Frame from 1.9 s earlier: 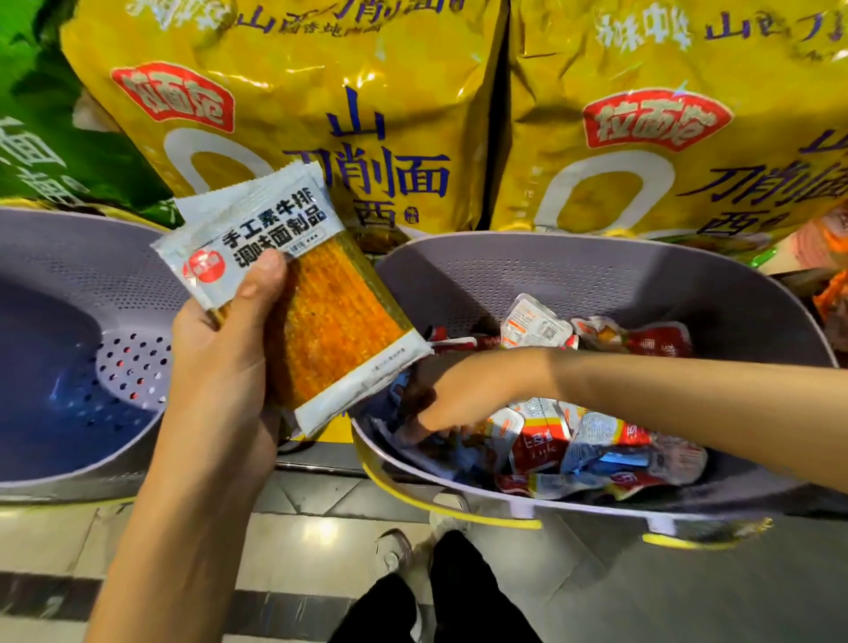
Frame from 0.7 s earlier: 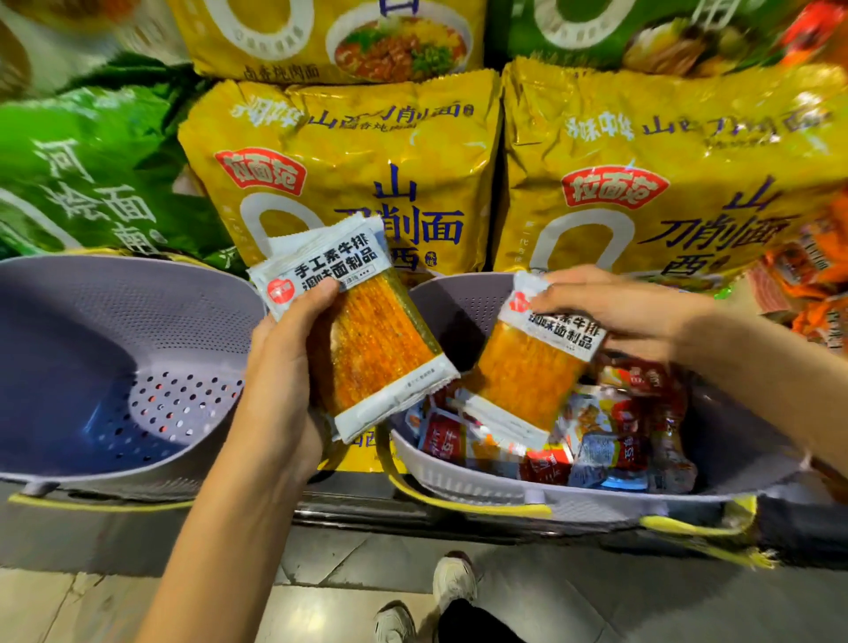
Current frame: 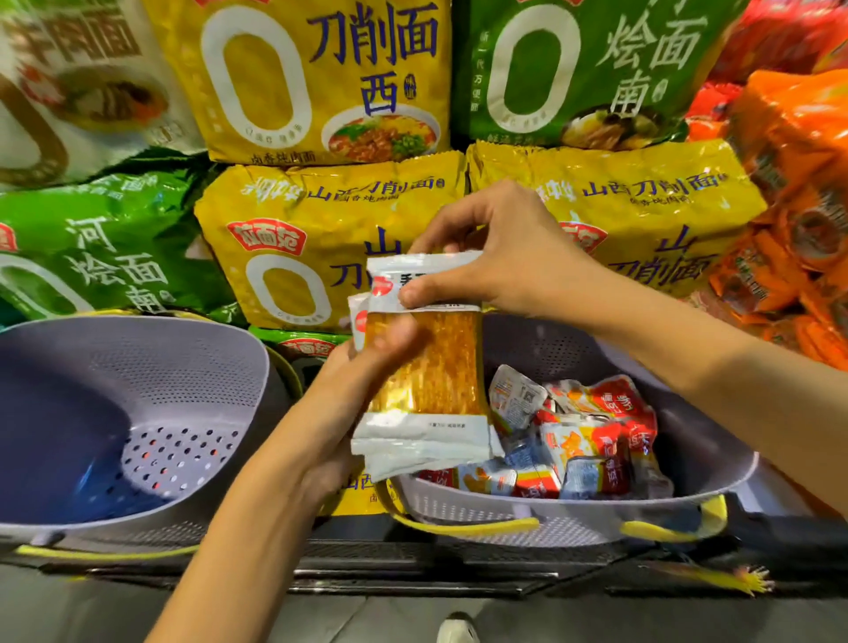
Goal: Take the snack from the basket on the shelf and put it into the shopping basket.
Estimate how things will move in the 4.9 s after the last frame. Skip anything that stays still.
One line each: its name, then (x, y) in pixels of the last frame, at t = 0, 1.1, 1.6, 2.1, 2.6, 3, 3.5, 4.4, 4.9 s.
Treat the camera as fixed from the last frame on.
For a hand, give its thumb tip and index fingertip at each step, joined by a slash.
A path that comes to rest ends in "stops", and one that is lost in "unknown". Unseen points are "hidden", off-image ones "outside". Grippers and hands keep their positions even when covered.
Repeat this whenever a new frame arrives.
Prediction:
stack of orange snack packets with white ends: (417, 391) (316, 363) (312, 361) (308, 367) (305, 368) (300, 367) (295, 371) (302, 363) (317, 373)
orange snack packet with white ends: (427, 355) (315, 342) (309, 344) (306, 349) (301, 350) (295, 349) (291, 352) (301, 345) (315, 356)
bunch of red and white snack pouches: hidden (540, 408) (543, 426) (551, 426) (538, 440) (523, 421) (493, 436) (502, 427) (524, 447)
left hand: (422, 309)/(445, 316) (323, 332)/(333, 319) (300, 325)/(321, 317) (294, 333)/(320, 326) (289, 336)/(315, 327) (285, 333)/(314, 327) (289, 338)/(313, 334) (311, 340)/(319, 325) (313, 345)/(333, 331)
right hand: (395, 282)/(413, 258) (522, 412)/(517, 396) (527, 435)/(524, 418) (538, 432)/(529, 418) (529, 458)/(543, 432) (510, 436)/(516, 418) (479, 438)/(475, 421) (488, 424)/(480, 417) (532, 449)/(517, 434)

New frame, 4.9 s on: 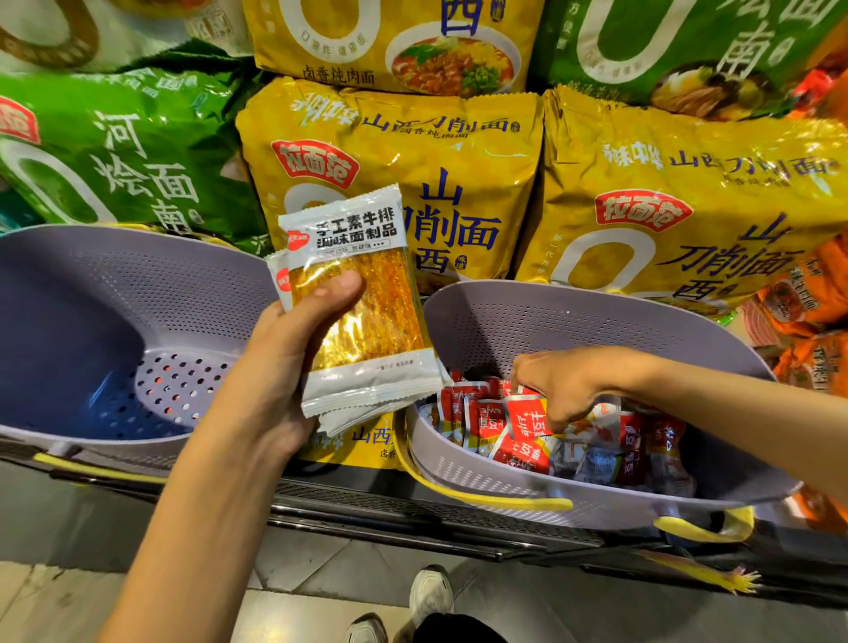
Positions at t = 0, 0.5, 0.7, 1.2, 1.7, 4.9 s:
stack of orange snack packets with white ends: (358, 318) (367, 320) (365, 321) (350, 319) (351, 322) (395, 328)
orange snack packet with white ends: (358, 300) (368, 304) (367, 304) (350, 303) (351, 305) (394, 315)
bunch of red and white snack pouches: (543, 424) (561, 417) (557, 419) (563, 430) (559, 373) (500, 422)
left hand: (360, 288)/(378, 276) (371, 294)/(394, 285) (366, 294)/(389, 285) (359, 295)/(369, 283) (352, 296)/(369, 281) (399, 304)/(406, 281)
right hand: (553, 428)/(537, 411) (566, 424)/(549, 397) (567, 424)/(554, 400) (565, 436)/(513, 439) (548, 387)/(516, 375) (475, 406)/(470, 406)

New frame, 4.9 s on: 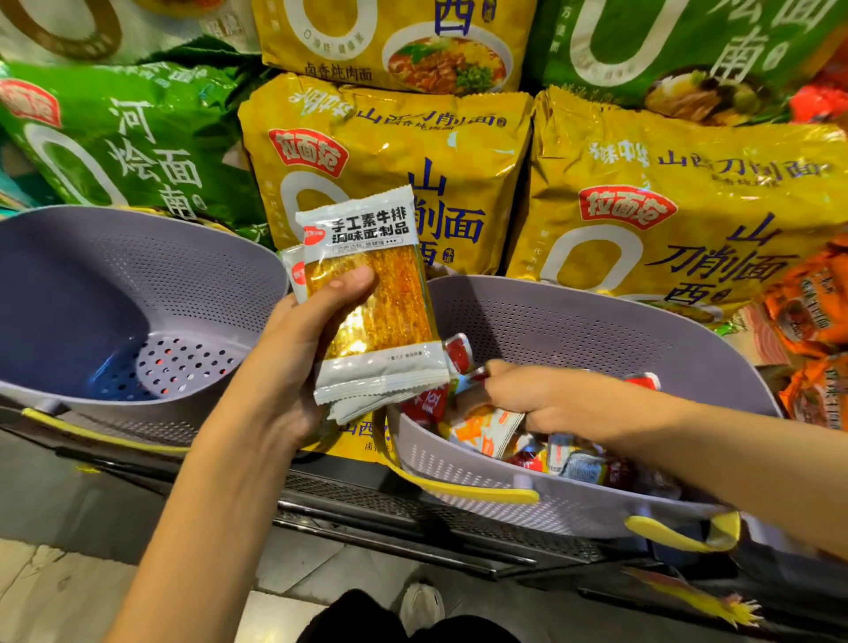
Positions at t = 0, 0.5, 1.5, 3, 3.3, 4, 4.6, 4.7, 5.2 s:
stack of orange snack packets with white ends: (371, 308) (397, 295) outside hidden hidden hidden hidden hidden hidden
orange snack packet with white ends: (371, 294) (400, 280) outside hidden hidden hidden hidden hidden hidden
bunch of red and white snack pouches: (484, 418) (596, 368) hidden hidden hidden hidden hidden hidden hidden
left hand: (373, 281)/(387, 264) (397, 273)/(422, 247) unknown
right hand: (459, 401)/(454, 400) (558, 353)/(551, 346) unknown

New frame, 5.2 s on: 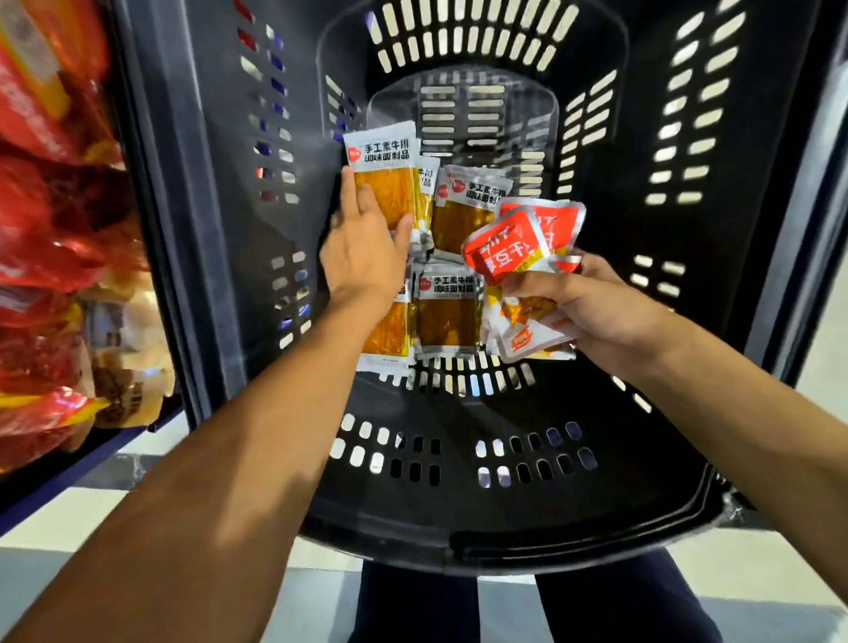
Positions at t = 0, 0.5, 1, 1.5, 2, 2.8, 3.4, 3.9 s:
orange snack packet with white ends: (386, 186) (392, 193) (398, 193) (500, 168) (463, 228) stops
bunch of red and white snack pouches: (525, 280) (527, 311) (521, 296) (537, 319) (534, 330) hidden hidden hidden
left hand: (404, 212)/(363, 179) (417, 203)/(400, 132) (422, 215)/(395, 151) (518, 183)/(505, 140) (469, 224)/(458, 154) unknown
right hand: (500, 293)/(498, 267) (504, 321)/(504, 297) (498, 306)/(497, 283) (514, 336)/(509, 308) (516, 341)/(510, 318) unknown

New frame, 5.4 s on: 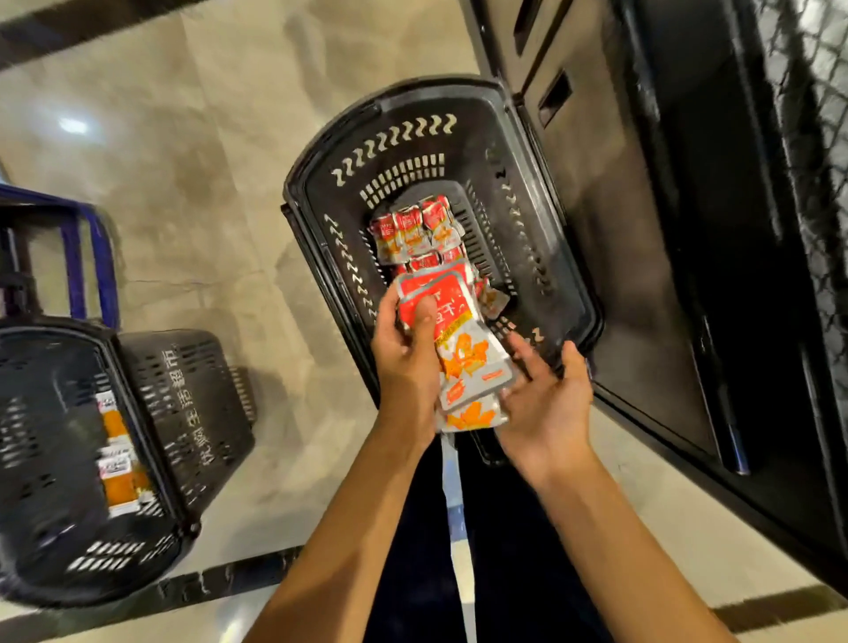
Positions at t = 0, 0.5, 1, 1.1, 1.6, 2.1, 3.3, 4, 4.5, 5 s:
bunch of red and white snack pouches: (457, 345) (440, 340) (456, 311) (464, 303) (477, 301) (473, 298) (467, 320) stops
left hand: (428, 300)/(420, 282) (416, 310)/(407, 298) (429, 296)/(413, 277) (405, 302)/(391, 281) (398, 321)/(387, 311) (399, 320)/(390, 313) (368, 405)/(353, 353) outside outside outside
right hand: (547, 335)/(494, 330) (469, 308)/(446, 315) (456, 320)/(450, 307) (463, 310)/(459, 300) (474, 307)/(480, 298) (467, 309)/(495, 275) (509, 411)/(514, 364) outside outside outside

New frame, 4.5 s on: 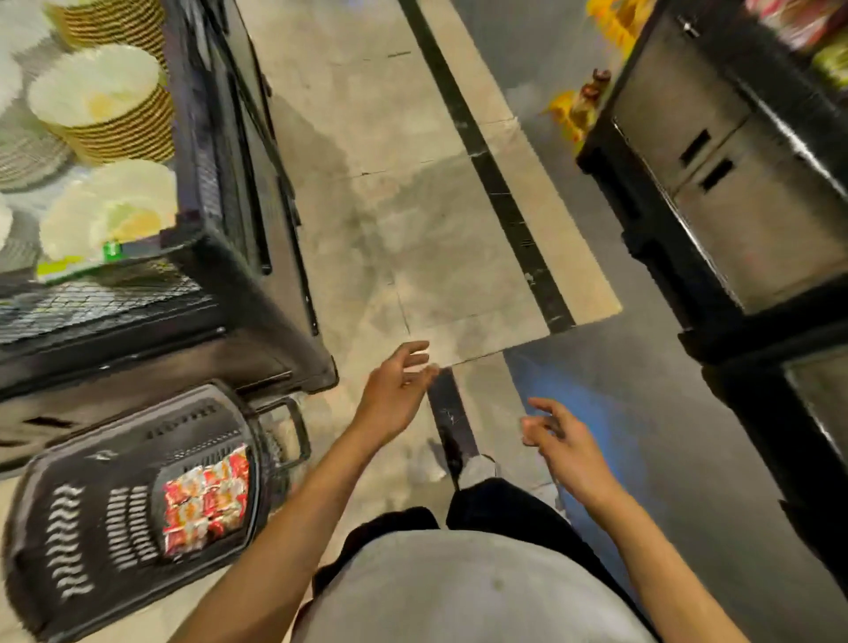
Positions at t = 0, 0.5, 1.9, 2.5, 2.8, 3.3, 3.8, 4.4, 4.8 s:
left hand: (434, 365)/(432, 346) (544, 256)/(539, 246) outside outside outside outside outside outside outside
right hand: (520, 422)/(521, 401) (636, 264)/(639, 251) outside outside outside outside outside outside outside

